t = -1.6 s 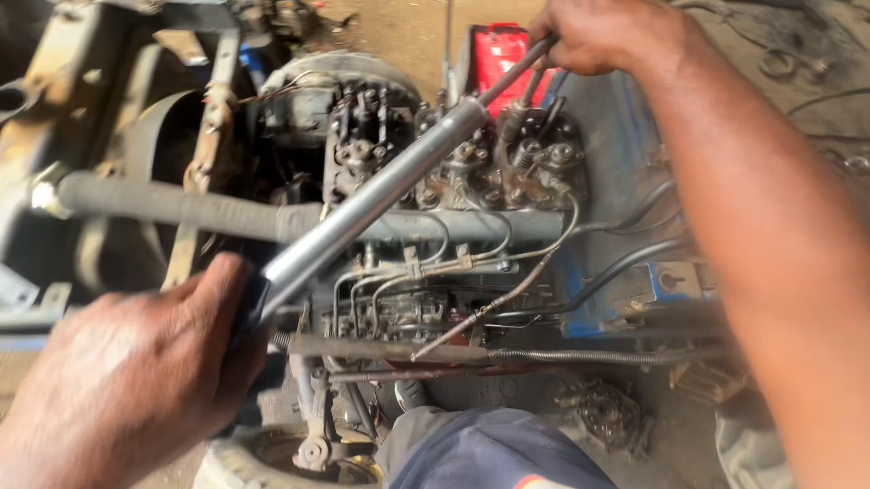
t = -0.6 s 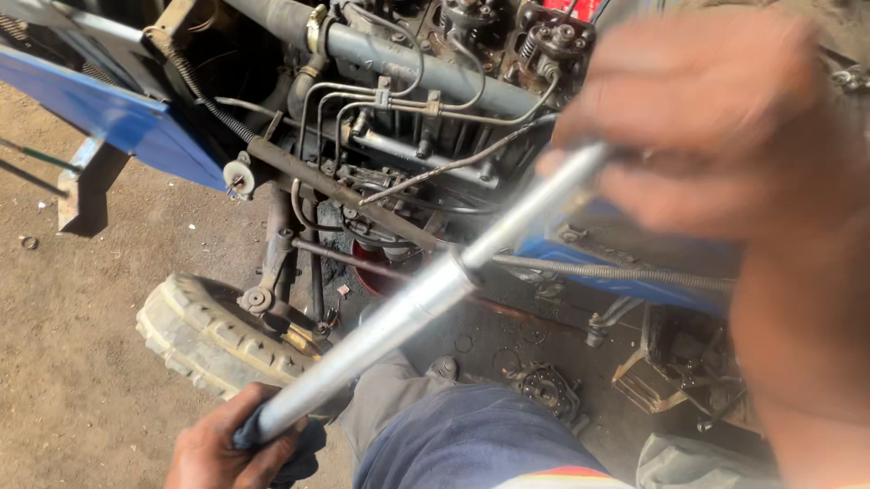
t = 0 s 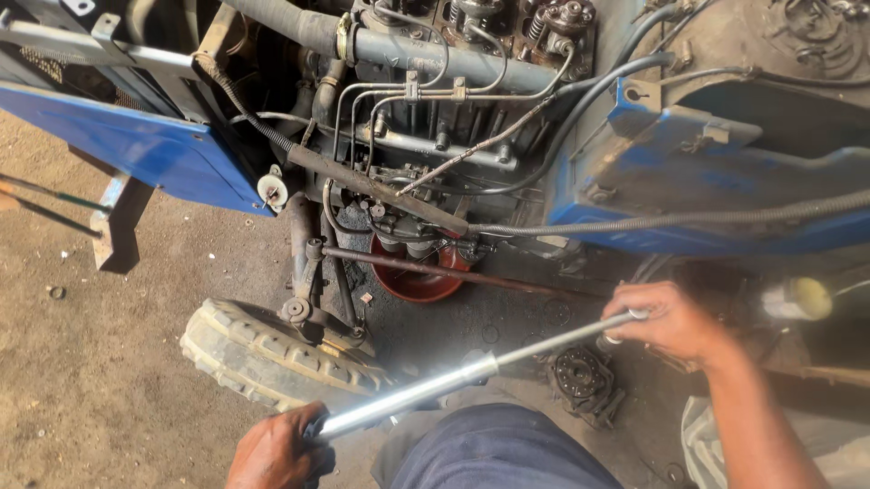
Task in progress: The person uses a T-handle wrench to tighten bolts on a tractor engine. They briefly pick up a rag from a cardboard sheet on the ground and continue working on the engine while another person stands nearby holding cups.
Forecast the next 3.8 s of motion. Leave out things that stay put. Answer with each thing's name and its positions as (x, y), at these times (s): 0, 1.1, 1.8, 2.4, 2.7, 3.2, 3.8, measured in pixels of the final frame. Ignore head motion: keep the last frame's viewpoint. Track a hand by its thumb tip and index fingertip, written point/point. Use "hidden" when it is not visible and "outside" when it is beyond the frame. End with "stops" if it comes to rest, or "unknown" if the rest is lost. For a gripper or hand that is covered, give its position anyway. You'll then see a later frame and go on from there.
silver metal extension pipe: (404, 397) (378, 394) (394, 488) outside outside outside outside
steel socket wrench bar with extension: (568, 337) (468, 340) (475, 360) (419, 484) outside outside outside
blue rag: (319, 459) outside outside outside outside outside outside
left hand: (319, 456)/(322, 427) (396, 469)/(396, 463) outside outside outside outside outside
right hand: (611, 338)/(603, 326) (500, 358)/(498, 361) (495, 376)/(501, 383) outside outside outside/(448, 486) outside

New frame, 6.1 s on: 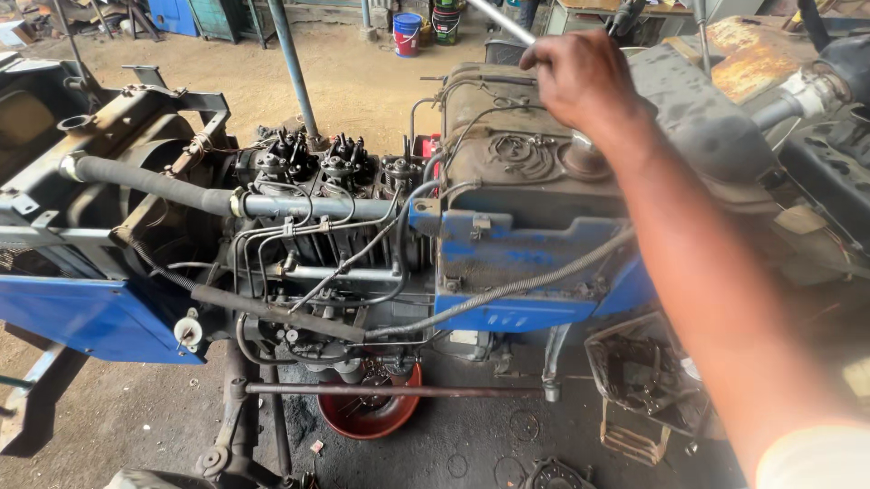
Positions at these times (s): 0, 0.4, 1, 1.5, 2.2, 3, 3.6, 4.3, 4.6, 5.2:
steel socket wrench bar with extension: (514, 27) (509, 78) (553, 114) stops
blue rag: hidden hidden (299, 436) (422, 408) (372, 333) (383, 314) (359, 340) hidden hidden hidden
T-handle wrench with teal grip: hidden hidden (280, 372) (420, 354) (421, 330) (402, 319) (399, 320) (394, 331) stops
right hand: (541, 60)/(523, 60) (524, 93)/(515, 92) (505, 173)/(512, 145) (474, 391)/(457, 381) (431, 354)/(421, 338) (401, 352)/(391, 335) (399, 359)/(398, 343) (452, 334)/(438, 365) (452, 341)/(440, 370) (450, 351)/(441, 380)

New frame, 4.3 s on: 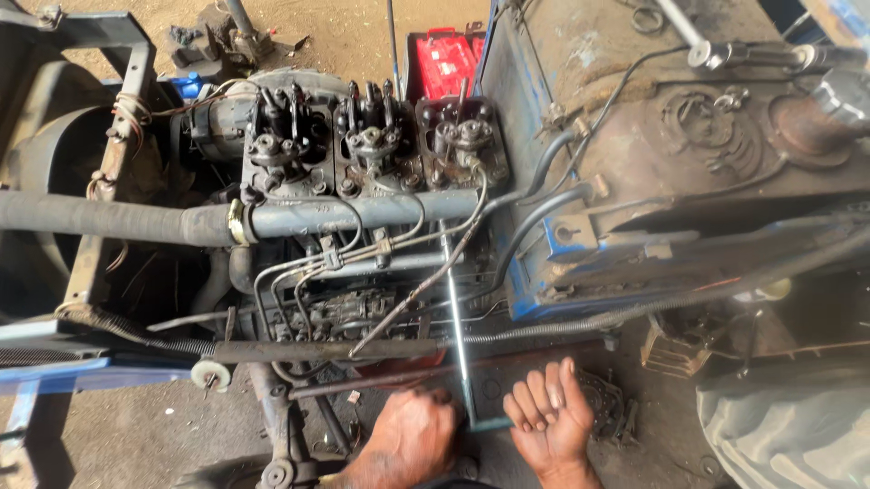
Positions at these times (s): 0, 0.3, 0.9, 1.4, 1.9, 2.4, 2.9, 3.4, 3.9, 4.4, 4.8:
blue rag: hidden hidden hidden hidden (545, 412) outside (493, 450) (467, 397) (500, 423) stops
T-handle wrench with teal grip: (458, 330) (457, 329) (456, 328) (461, 322) (457, 327) (446, 311) (452, 313) (463, 319) (458, 308) (468, 311) (474, 327)
left hand: (443, 444)/(440, 425) (452, 442)/(448, 429) (454, 439)/(451, 426) (511, 414)/(505, 409) (492, 375)/(514, 391) (560, 477)/outside (467, 412)/(451, 369) (491, 372)/(494, 368) (471, 378)/(498, 374) (487, 443)/(502, 386) (526, 402)/(532, 367)
right hand: (567, 362)/(558, 404) (565, 366)/(560, 407) (561, 376)/(556, 412) outside/(402, 464) (453, 439)/(439, 387) (404, 397)/(432, 414) (489, 394)/(493, 386) (517, 407)/(508, 369) (497, 400)/(480, 379) (505, 397)/(496, 370) (468, 459)/(457, 432)

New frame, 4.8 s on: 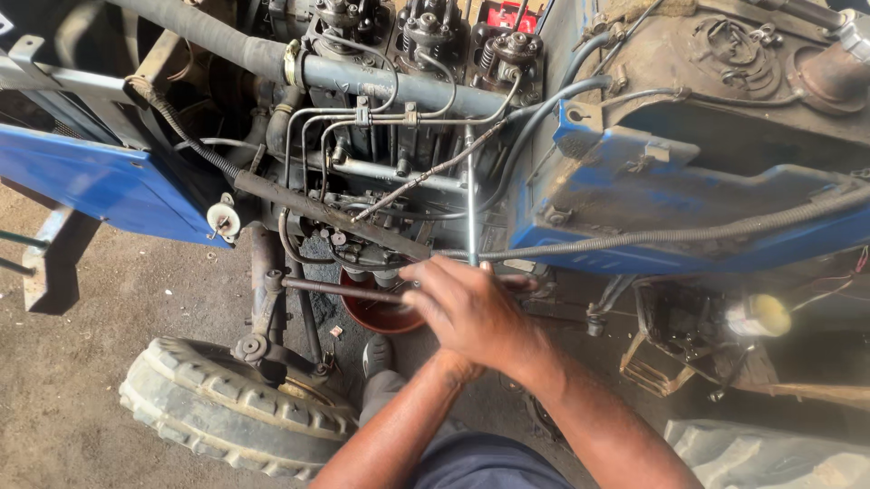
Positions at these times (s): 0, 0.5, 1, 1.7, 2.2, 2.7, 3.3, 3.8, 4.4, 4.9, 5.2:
blue rag: (472, 310) (473, 305) (465, 344) (472, 300) (444, 362) (440, 347) (437, 336) hidden hidden (452, 336) (450, 335)
T-handle wrench with teal grip: (472, 211) (462, 212) (465, 214) (457, 215) (460, 214) (452, 215) (450, 228) (444, 220) (455, 214) (456, 210) (449, 206)
left hand: (498, 307)/(513, 280) (446, 256)/(504, 259) (447, 340)/(469, 276) (431, 253)/(487, 269) (465, 362)/(487, 335) (461, 316)/(437, 258) (423, 295)/(464, 299) (406, 297)/(393, 294) (453, 305)/(436, 273) (424, 290)/(465, 298) (440, 339)/(429, 286)
right hand: (432, 304)/(430, 278) (426, 279)/(394, 283) (459, 306)/(472, 298) (481, 277)/(473, 263) (419, 296)/(428, 306) (466, 311)/(471, 299) (555, 260)/(547, 247) (423, 299)/(397, 308) (478, 303)/(463, 287) (415, 321)/(402, 302) (449, 310)/(456, 301)

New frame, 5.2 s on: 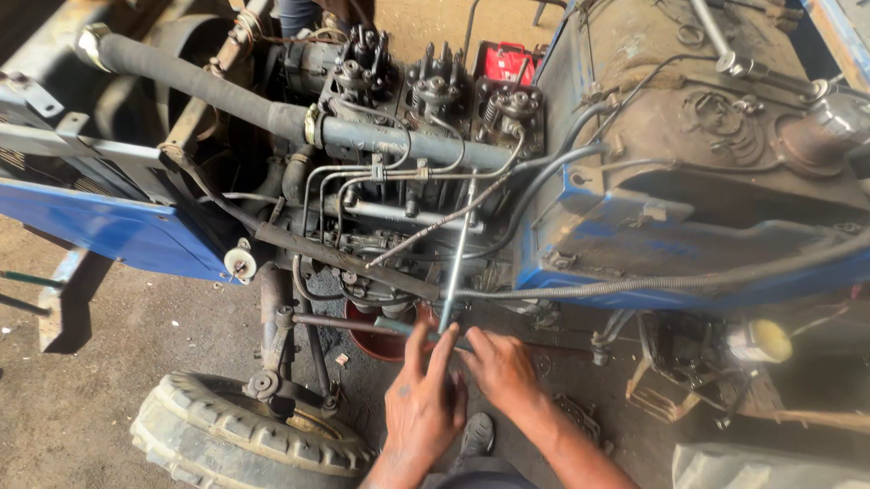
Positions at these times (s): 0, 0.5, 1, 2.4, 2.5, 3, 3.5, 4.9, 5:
blue rag: (464, 377) (462, 376) (474, 392) hidden hidden hidden hidden (502, 410) (502, 404)
T-handle wrench with teal grip: (459, 251) (459, 262) (471, 272) (487, 249) (483, 252) (481, 261) (468, 270) (484, 252) (482, 257)
left hand: (455, 384)/(444, 333) (447, 328)/(456, 312) (462, 337)/(468, 322) (494, 303)/(489, 298) (477, 299)/(474, 298) (481, 296)/(472, 301) (431, 291)/(429, 287) (489, 352)/(494, 345) (493, 360)/(489, 351)
right hand: (461, 351)/(467, 341) (519, 348)/(523, 316) (520, 350)/(522, 327) (448, 354)/(436, 348) (444, 353)/(428, 346) (420, 371)/(404, 348) (421, 358)/(422, 341) (371, 331)/(384, 311) (371, 329)/(382, 311)

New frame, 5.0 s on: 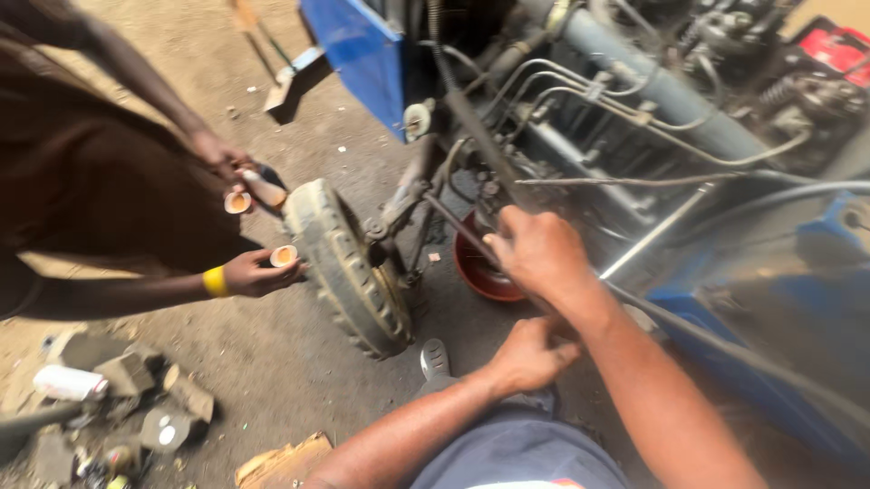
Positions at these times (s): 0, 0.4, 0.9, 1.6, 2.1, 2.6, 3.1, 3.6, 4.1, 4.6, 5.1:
blue rag: (551, 384) (569, 365) (591, 390) (522, 320) (560, 376) (507, 311) (551, 351) (597, 393) outside hidden hidden
T-handle wrench with teal grip: (639, 244) (657, 234) (640, 263) (646, 256) (648, 269) (648, 265) (645, 259) (643, 261) (654, 261) (650, 253) (635, 254)
left hand: (573, 343)/(573, 333) (563, 284)/(565, 299) (562, 308)/(591, 329) (618, 358)/(594, 327) (559, 287)/(584, 325) (603, 350)/(578, 325) (595, 340)/(574, 324) (602, 347)/(583, 323) (611, 347)/(590, 320) (624, 326)/(612, 305) (574, 267)/(593, 275)
right hand: (487, 237)/(506, 229) (518, 229)/(529, 197) (578, 342)/(568, 277) (532, 312)/(537, 320) (632, 376)/(631, 356) (628, 364)/(638, 357) (580, 389)/(620, 332) (605, 394)/(607, 380) outside (568, 352)/(575, 318) (604, 355)/(608, 328)

